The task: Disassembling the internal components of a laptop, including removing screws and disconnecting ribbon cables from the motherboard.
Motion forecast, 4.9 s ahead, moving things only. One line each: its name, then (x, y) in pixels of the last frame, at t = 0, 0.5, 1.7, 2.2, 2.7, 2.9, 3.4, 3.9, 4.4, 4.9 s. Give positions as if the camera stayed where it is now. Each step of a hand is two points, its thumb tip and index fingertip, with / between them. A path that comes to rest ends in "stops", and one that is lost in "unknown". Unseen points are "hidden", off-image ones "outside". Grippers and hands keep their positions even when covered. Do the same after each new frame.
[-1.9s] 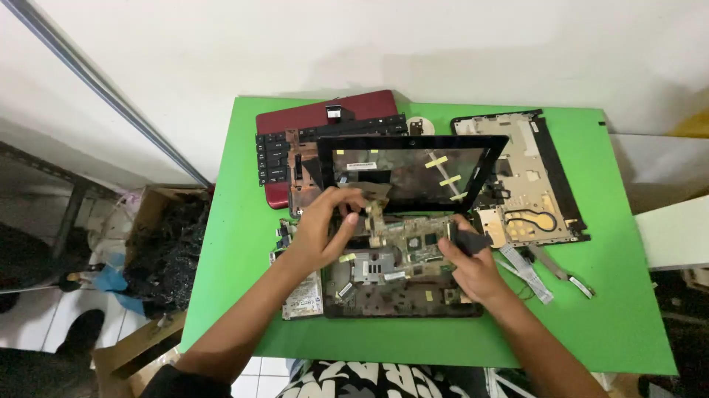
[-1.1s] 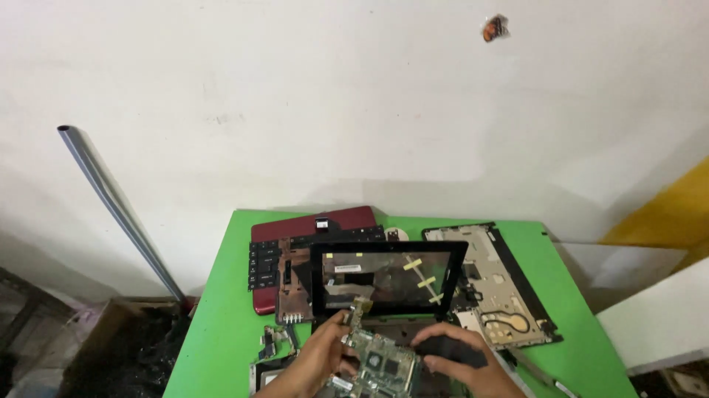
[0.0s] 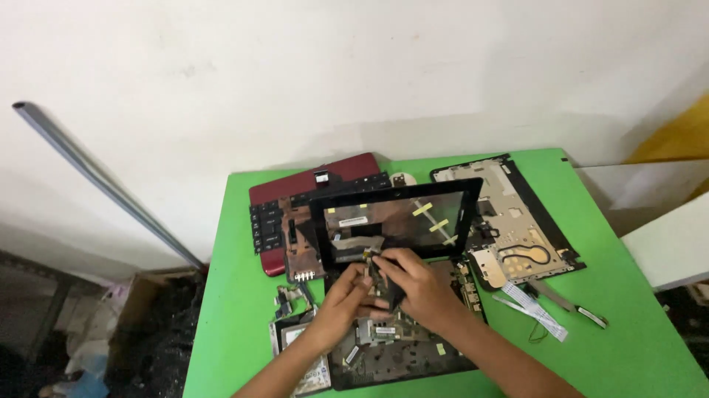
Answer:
green laptop motherboard: (399, 313) (403, 327) (401, 331) (401, 333) (401, 333) (401, 332) (400, 332) (399, 332) stops
small black sheet: (391, 286) (399, 285) (400, 298) (398, 309) (399, 306) (399, 307) (397, 317) (399, 310) (404, 305) (400, 312)
right hand: (399, 282)/(376, 257) (382, 270)/(379, 259) (385, 275)/(382, 267) (379, 290)/(373, 278) (374, 295)/(376, 272) (378, 292)/(376, 279) (373, 303)/(370, 292) (371, 300)/(373, 283) (380, 283)/(378, 272) (375, 294)/(372, 282)

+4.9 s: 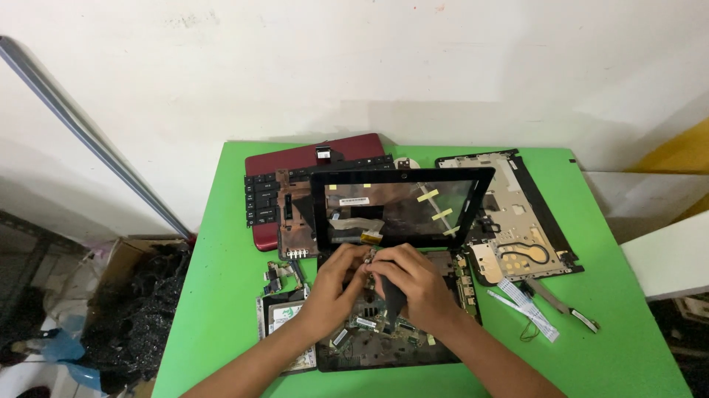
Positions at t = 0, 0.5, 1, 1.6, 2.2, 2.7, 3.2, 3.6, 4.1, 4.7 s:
green laptop motherboard: (388, 315) (388, 314) (388, 313) (383, 291) (386, 295) (384, 289) (387, 294) stops
left hand: (366, 267)/(375, 252) (364, 262)/(374, 256) (362, 260)/(372, 255) (353, 255)/(361, 249) (354, 255)/(363, 248) (362, 260)/(362, 246) (366, 261)/(363, 246) stops
right hand: (369, 278)/(367, 266) (378, 270)/(372, 260) (373, 272)/(371, 256) (374, 329)/(360, 264) (388, 271)/(369, 262) (401, 281)/(368, 272) (396, 277)/(373, 270) (395, 279)/(376, 271) (400, 282)/(371, 278) (393, 282)/(374, 280)

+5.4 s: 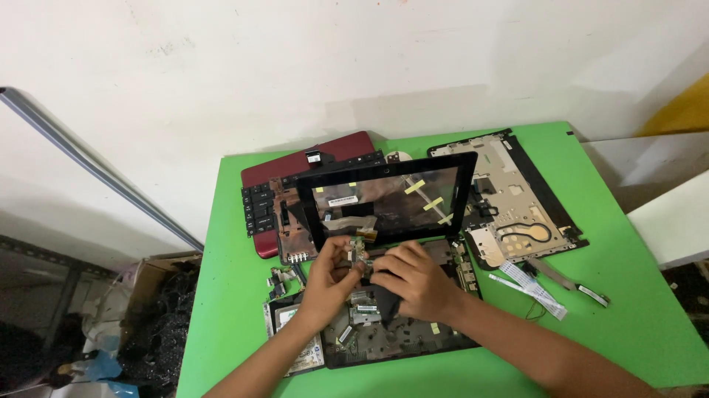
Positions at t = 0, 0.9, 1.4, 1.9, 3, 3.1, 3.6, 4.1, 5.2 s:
green laptop motherboard: (383, 291) (383, 291) (388, 293) (387, 295) (386, 300) (380, 302) (381, 305) stops
small black sheet: (385, 298) (387, 295) (382, 271) (378, 268) (375, 261) (374, 264) (371, 276) (374, 268) (375, 267)
left hand: (363, 263)/(356, 247) (360, 265)/(355, 249) (360, 265)/(358, 235) (358, 269)/(365, 252) (366, 288)/(366, 262) (365, 287)/(364, 262) stops
right hand: (377, 280)/(372, 277) (370, 280)/(374, 276) (387, 266)/(379, 257) (376, 266)/(366, 257) (370, 274)/(358, 265) (367, 285)/(359, 267) (379, 282)/(364, 271) (371, 273)/(365, 257) (375, 277)/(364, 266)

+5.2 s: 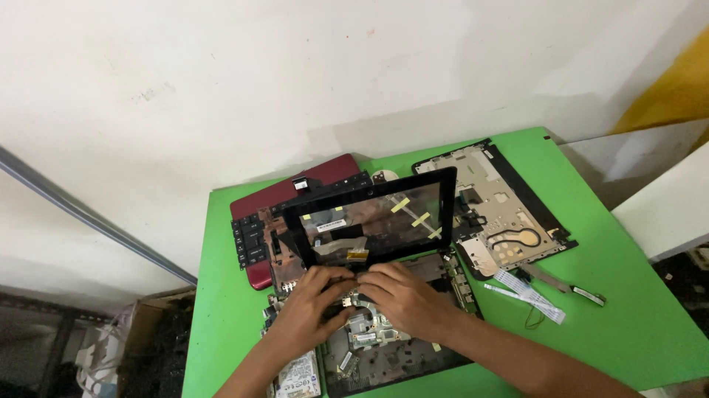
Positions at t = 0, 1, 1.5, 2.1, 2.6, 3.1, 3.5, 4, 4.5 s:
small black sheet: (369, 287) (368, 294) (373, 295) (383, 300) (385, 295) stops
left hand: (356, 310)/(358, 283) (356, 309)/(356, 282) (356, 309)/(358, 283) (354, 308)/(363, 287) (354, 308)/(362, 288) (355, 308)/(359, 284) (354, 309)/(361, 285) (358, 314)/(366, 293) (354, 313)/(366, 295)
right hand: (370, 297)/(358, 287) (368, 301)/(359, 291) (369, 299)/(369, 287) (372, 303)/(375, 293) (374, 297)/(375, 287) (378, 290)/(377, 278) (375, 293)/(375, 284) stops

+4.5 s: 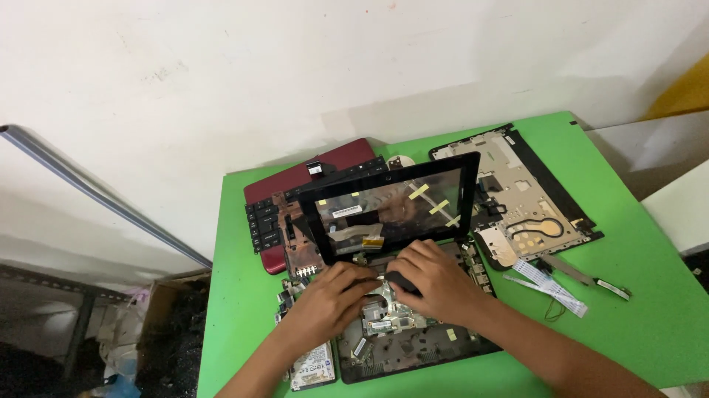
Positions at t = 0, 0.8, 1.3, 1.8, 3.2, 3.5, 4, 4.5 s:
right hand: (391, 284)/(390, 271) (390, 283)/(390, 266) (389, 294)/(389, 279) (394, 284)/(390, 270) (391, 298)/(381, 281) (389, 280)/(389, 268) (394, 271)/(396, 256) (390, 279)/(389, 265)

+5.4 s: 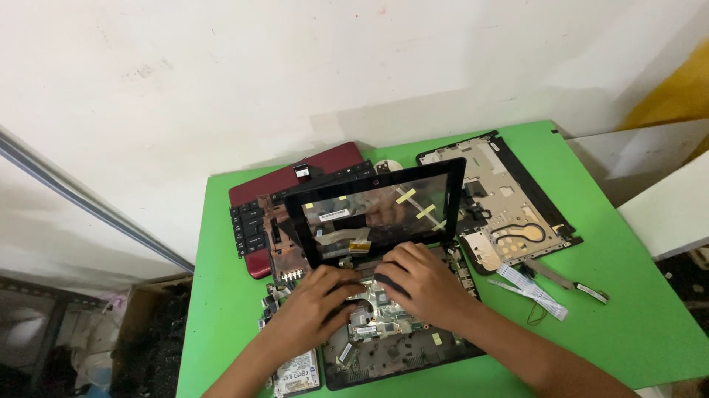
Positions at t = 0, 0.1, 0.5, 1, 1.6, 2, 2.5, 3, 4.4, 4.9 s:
small black sheet: (389, 283) (392, 278) (386, 291) (387, 286) (392, 281) (398, 277) (397, 282) (389, 300) (381, 302) (378, 314)
right hand: (381, 284)/(376, 271) (379, 278)/(379, 264) (376, 295)/(374, 279) (378, 287)/(376, 274) (381, 282)/(381, 268) (384, 276)/(386, 265) (386, 281)/(388, 271) (377, 302)/(376, 289) (371, 303)/(369, 289) (372, 320)/(367, 305)

